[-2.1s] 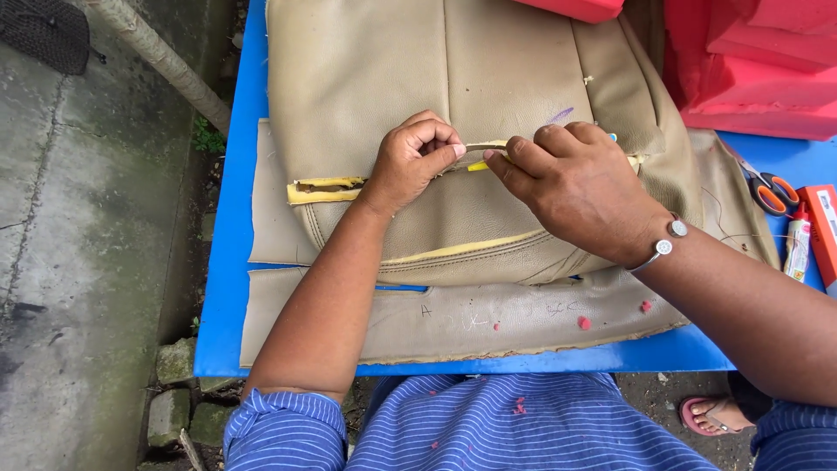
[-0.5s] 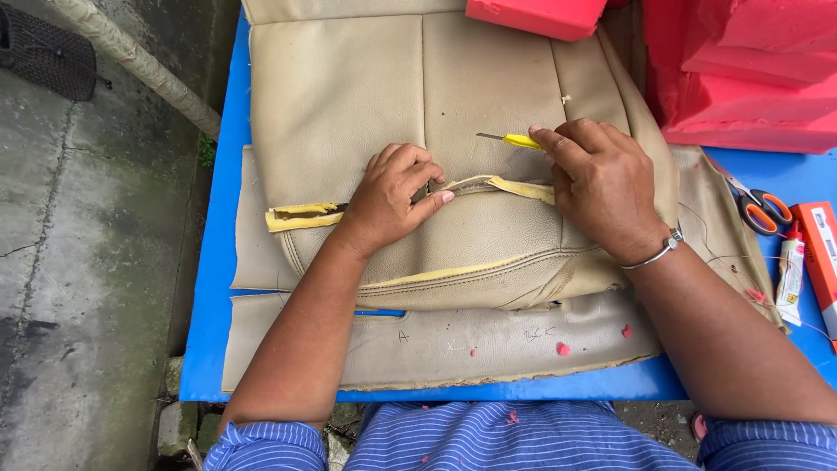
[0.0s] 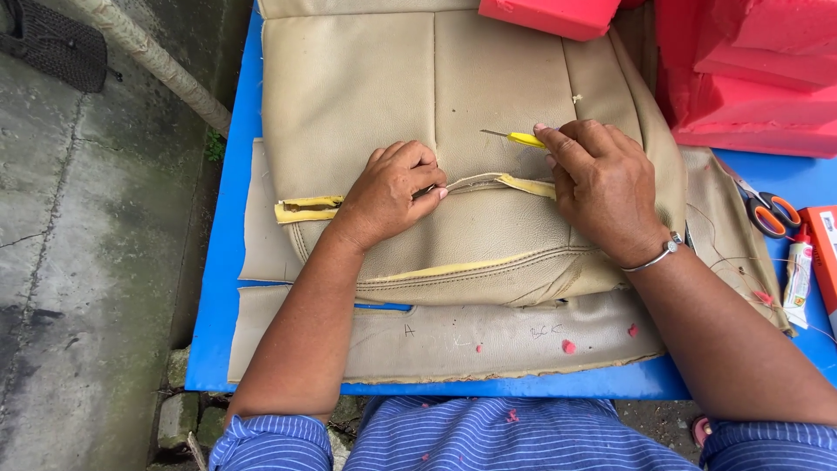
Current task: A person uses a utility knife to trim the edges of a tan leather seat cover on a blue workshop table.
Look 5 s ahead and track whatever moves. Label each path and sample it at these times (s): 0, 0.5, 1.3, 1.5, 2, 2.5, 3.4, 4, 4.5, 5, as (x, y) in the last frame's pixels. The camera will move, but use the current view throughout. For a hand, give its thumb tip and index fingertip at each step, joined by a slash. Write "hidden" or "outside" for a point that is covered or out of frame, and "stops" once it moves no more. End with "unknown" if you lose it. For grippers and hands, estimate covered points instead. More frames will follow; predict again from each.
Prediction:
yellow utility knife: (543, 143) (533, 151) (506, 190) (510, 179) (509, 180) (533, 180) (528, 182) (534, 186) (515, 181) (512, 171)
left hand: (442, 192)/(438, 189) (444, 182)/(435, 188) (442, 181)/(437, 183) (443, 178)/(437, 182) (443, 178)/(436, 180) (448, 191)/(441, 184) (450, 176)/(445, 177) stops
right hand: (553, 155)/(540, 135) (544, 156)/(526, 138) (523, 194)/(490, 186) (511, 188)/(483, 185) (492, 191)/(477, 185) (535, 184)/(504, 182) (545, 186)/(506, 174) (541, 191)/(503, 180) (511, 185)/(487, 185) (493, 177)/(479, 178)

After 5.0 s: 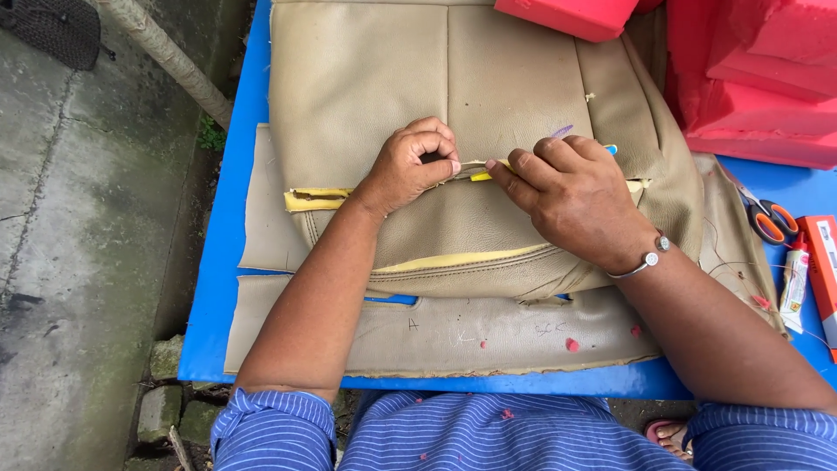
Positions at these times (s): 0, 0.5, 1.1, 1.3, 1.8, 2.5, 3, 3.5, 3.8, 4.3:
yellow utility knife: (531, 166) (539, 161) (539, 158) (559, 145) (537, 162) (535, 161) (543, 152) (544, 156) (530, 184) (525, 224)
right hand: (512, 171)/(497, 172) (525, 159)/(509, 163) (518, 162)/(500, 165) (539, 146)/(524, 155) (529, 160)/(511, 163) (505, 167)/(499, 174) (520, 154)/(507, 159) (550, 145)/(509, 148) (547, 201)/(516, 165) (517, 218)/(495, 200)

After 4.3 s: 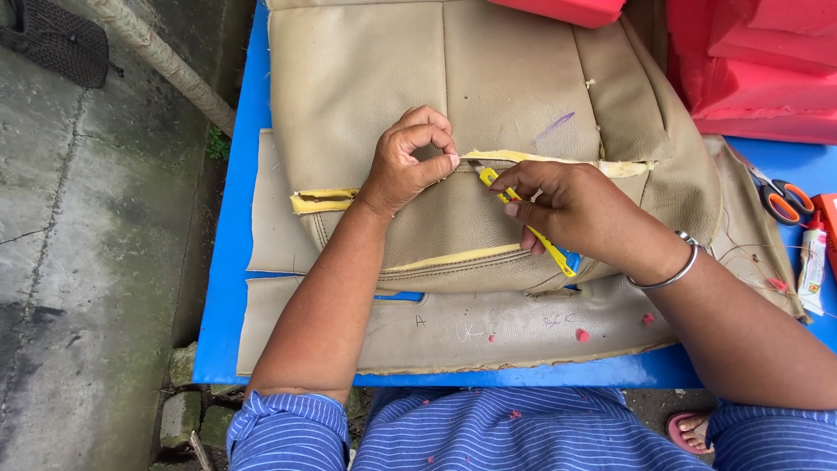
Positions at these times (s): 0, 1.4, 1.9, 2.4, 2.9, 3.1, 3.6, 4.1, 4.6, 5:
yellow utility knife: (523, 215) (458, 247) (463, 248) (463, 250) (450, 253) (458, 294) (590, 175) (616, 164) (731, 143) (737, 198)
tan leather seat cover: (480, 131) (477, 129) (481, 129) (483, 131) (481, 130) (483, 130) (477, 133) (489, 123) (495, 121) (490, 116)
left hand: (460, 160)/(451, 160) (467, 152)/(460, 153) (462, 144)/(453, 148) (465, 177)/(457, 164) (464, 162)/(461, 160) (462, 158)/(459, 156) (356, 111)/(328, 77) (389, 84)/(365, 38) (557, 133)/(549, 133) (623, 193)/(639, 165)
right hand: (514, 209)/(492, 192) (448, 244)/(440, 231) (453, 249)/(440, 238) (456, 247)/(443, 236) (441, 257)/(429, 244) (448, 299)/(430, 292) (577, 184)/(562, 166) (614, 173)/(588, 150) (729, 170)/(724, 111) (731, 219)/(731, 167)

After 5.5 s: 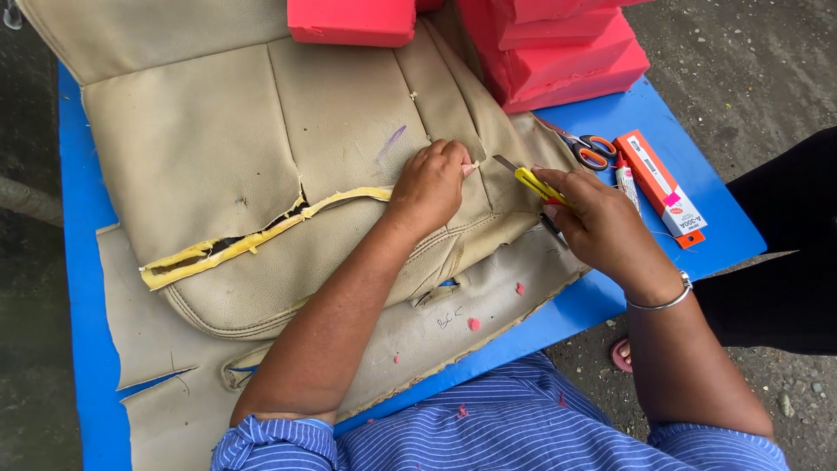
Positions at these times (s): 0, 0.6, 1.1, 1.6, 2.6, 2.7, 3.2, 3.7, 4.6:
yellow utility knife: (547, 192) (540, 199) (537, 178) (529, 168) (550, 174) (551, 172) (529, 186) (522, 184) (528, 160)
left hand: (468, 169)/(462, 165) (457, 168)/(461, 159) (456, 157)/(455, 153) (461, 153)/(461, 151) (465, 165)/(453, 167) (465, 167)/(461, 169) (463, 174)/(460, 172) (454, 166)/(454, 168) (462, 162)/(462, 166)
right hand: (553, 208)/(534, 172) (555, 213)/(525, 188) (568, 192)/(519, 169) (557, 182)/(508, 161) (569, 195)/(539, 162) (566, 198)/(544, 155) (547, 202)/(509, 176) (552, 208)/(500, 179) (545, 175)/(502, 157)

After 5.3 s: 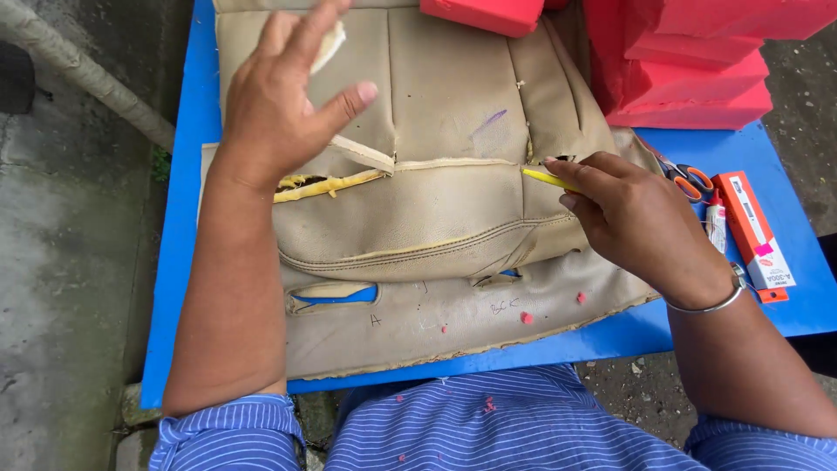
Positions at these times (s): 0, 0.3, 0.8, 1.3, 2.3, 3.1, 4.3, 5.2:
yellow utility knife: (565, 184) (467, 179) (435, 218) (422, 238) (412, 240) (418, 244) (403, 249) (396, 248)
left hand: (373, 86)/(345, 1) (362, 181)/(361, 172) (393, 182)/(380, 171) (376, 188)/(372, 191) (371, 193)/(367, 192) (380, 183)/(379, 199) (365, 186)/(366, 197) (356, 184)/(363, 191)
right hand: (573, 196)/(550, 161) (472, 191)/(454, 148) (434, 222)/(431, 181) (419, 240)/(413, 212) (412, 236)/(413, 219) (414, 239)/(417, 218) (400, 246)/(406, 228) (394, 244)/(399, 226)

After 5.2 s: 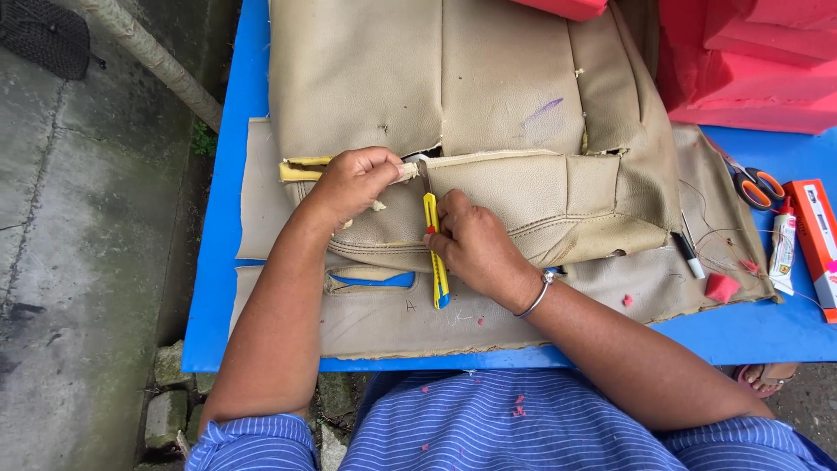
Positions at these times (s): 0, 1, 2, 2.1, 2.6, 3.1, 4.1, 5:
yellow utility knife: (434, 238) (430, 239) (428, 242) (427, 242) (425, 237) (426, 236) (426, 238) (428, 220)
left hand: (399, 170)/(406, 177) (406, 168)/(412, 170) (395, 171)/(400, 178) (395, 171)/(400, 177) (389, 161)/(393, 166) (398, 171)/(401, 174) stops
right hand: (433, 233)/(439, 216) (431, 236)/(437, 219) (426, 239)/(432, 220) (426, 241)/(431, 221) (423, 232)/(428, 215) (425, 236)/(430, 214) (424, 238)/(429, 218) (427, 212)/(430, 215)

